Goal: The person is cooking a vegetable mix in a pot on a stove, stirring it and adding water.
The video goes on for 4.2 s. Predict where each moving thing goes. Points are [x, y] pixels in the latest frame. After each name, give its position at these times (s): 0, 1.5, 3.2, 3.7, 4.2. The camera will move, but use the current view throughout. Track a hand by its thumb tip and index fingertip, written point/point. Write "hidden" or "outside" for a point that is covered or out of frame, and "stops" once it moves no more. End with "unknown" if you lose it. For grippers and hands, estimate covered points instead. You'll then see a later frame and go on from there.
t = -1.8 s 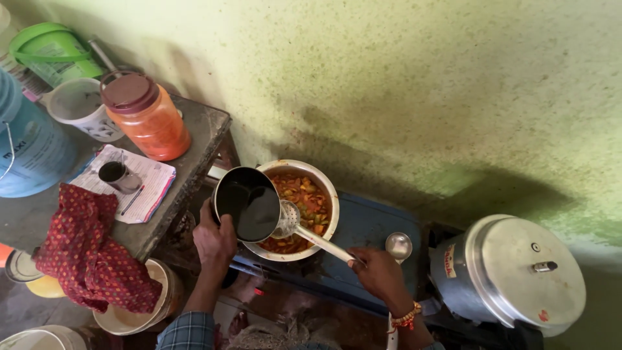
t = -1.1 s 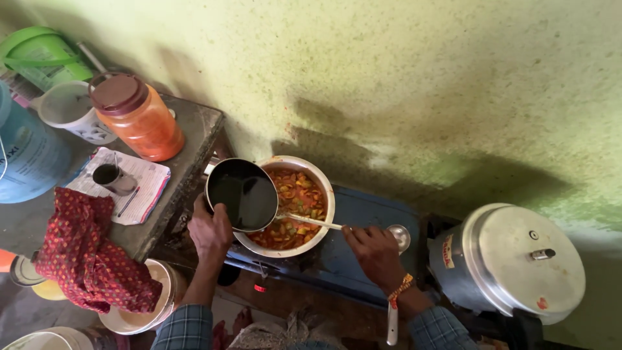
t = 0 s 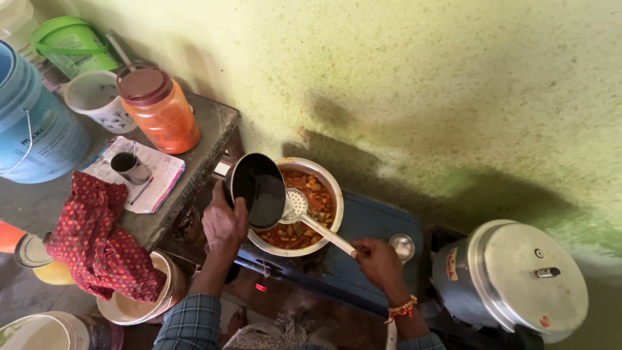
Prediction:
black floral enamel pot: [257, 191] [241, 194] [37, 279] [71, 231] [82, 220]
perforated steel skimmer: [316, 226] [345, 230] hidden hidden [178, 253]
left hand: [237, 196]/[221, 179] [216, 196]/[210, 180] [11, 310]/[20, 301] [46, 252]/[53, 245] [52, 234]/[61, 244]
right hand: [352, 253]/[353, 244] [364, 282]/[371, 276] unknown

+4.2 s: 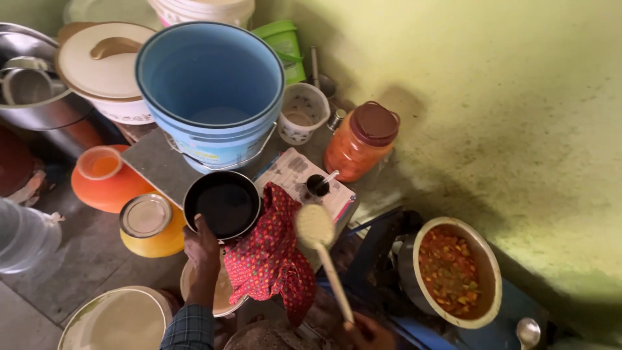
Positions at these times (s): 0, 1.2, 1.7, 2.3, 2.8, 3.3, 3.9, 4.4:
black floral enamel pot: [223, 205] [220, 204] [231, 209] [226, 212] [170, 293] outside outside outside
perforated steel skimmer: [327, 262] [283, 195] [280, 205] stops
small steel cup: [315, 189] [315, 189] [326, 187] [319, 231] [253, 315] outside outside outside
small steel spoon: [328, 179] [328, 179] [336, 181] [326, 221] [254, 286] [202, 342] outside outside
left hand: [199, 215]/[194, 224] [207, 223]/[202, 228] [205, 221]/[203, 225] [198, 243]/[196, 229] [124, 332]/[124, 317] outside outside outside
right hand: [348, 323]/[355, 316] [290, 221]/[296, 214] [309, 203]/[330, 181] [300, 251]/[315, 224] [254, 334]/[250, 303] outside outside outside

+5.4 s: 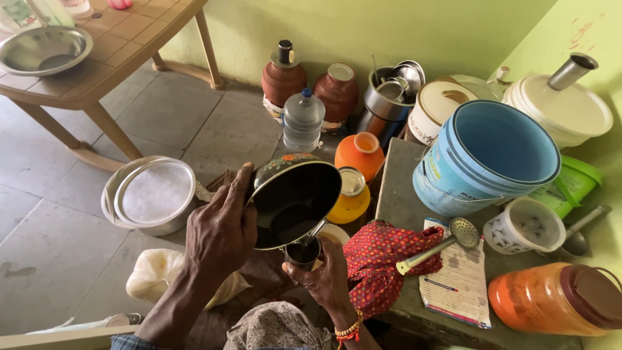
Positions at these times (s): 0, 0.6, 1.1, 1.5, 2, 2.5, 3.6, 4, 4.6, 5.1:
black floral enamel pot: [294, 201] [309, 191] [339, 193] [375, 196] [407, 234] [408, 212] stops
small steel cup: [302, 252] [307, 240] [326, 240] [392, 312] outside [420, 346] outside outside outside outside
small steel spoon: [314, 232] [320, 221] [375, 267] [420, 305] outside [451, 349] outside outside outside outside
left hand: [251, 208]/[245, 164] [259, 202]/[257, 159] [280, 197]/[282, 163] [343, 197]/[345, 187] [382, 222]/[374, 216] [365, 297]/[380, 261] outside/[211, 349] outside outside outside
right hand: [284, 267]/[304, 242] [286, 254]/[305, 233] [305, 252]/[328, 226] [369, 314]/[394, 300] outside [391, 339]/[423, 328] outside outside outside outside

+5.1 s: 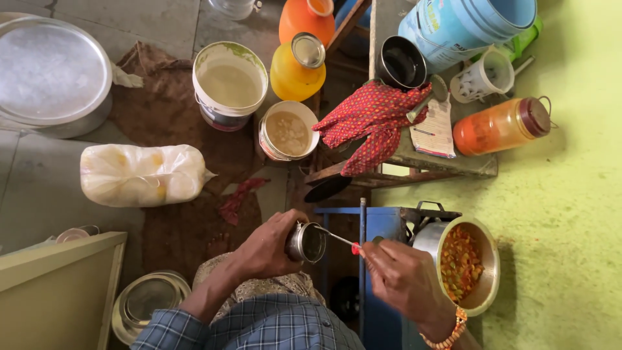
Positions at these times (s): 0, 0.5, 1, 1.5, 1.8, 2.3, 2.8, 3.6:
small steel cup: [307, 242] [307, 246] [315, 251] [317, 246] [323, 244] [350, 256] [395, 311] outside
small steel spoon: [337, 236] [337, 259] [330, 269] [333, 262] [335, 257] [384, 276] [407, 343] outside
left hand: [301, 263]/[305, 223] [301, 267]/[308, 225] [304, 269]/[319, 231] [309, 268]/[324, 226] [314, 264]/[329, 225] [340, 265]/[361, 237] [382, 311]/[409, 291] outside/[393, 346]
right hand: [365, 258]/[365, 248] [359, 269]/[358, 268] [338, 277]/[339, 272] [343, 252]/[346, 248] [345, 267]/[346, 265] [407, 305]/[409, 303] outside outside

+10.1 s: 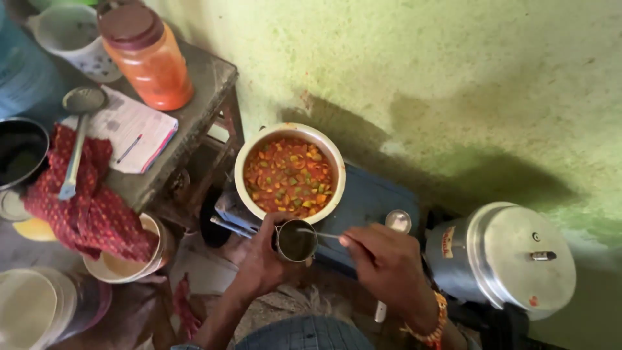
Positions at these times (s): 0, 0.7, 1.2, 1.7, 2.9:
small steel cup: [295, 241] [266, 189] [265, 156] hidden [224, 319]
small steel spoon: [322, 234] [348, 233] [374, 248] [375, 251] [246, 315]
left hand: [310, 260]/[293, 217] [270, 206]/[262, 175] [258, 160]/[265, 138] [293, 134]/[303, 109] [236, 331]/[213, 291]
right hand: [343, 239]/[345, 237] [384, 255]/[388, 251] [408, 271]/[412, 267] [409, 272]/[414, 268] [240, 312]/[248, 293]

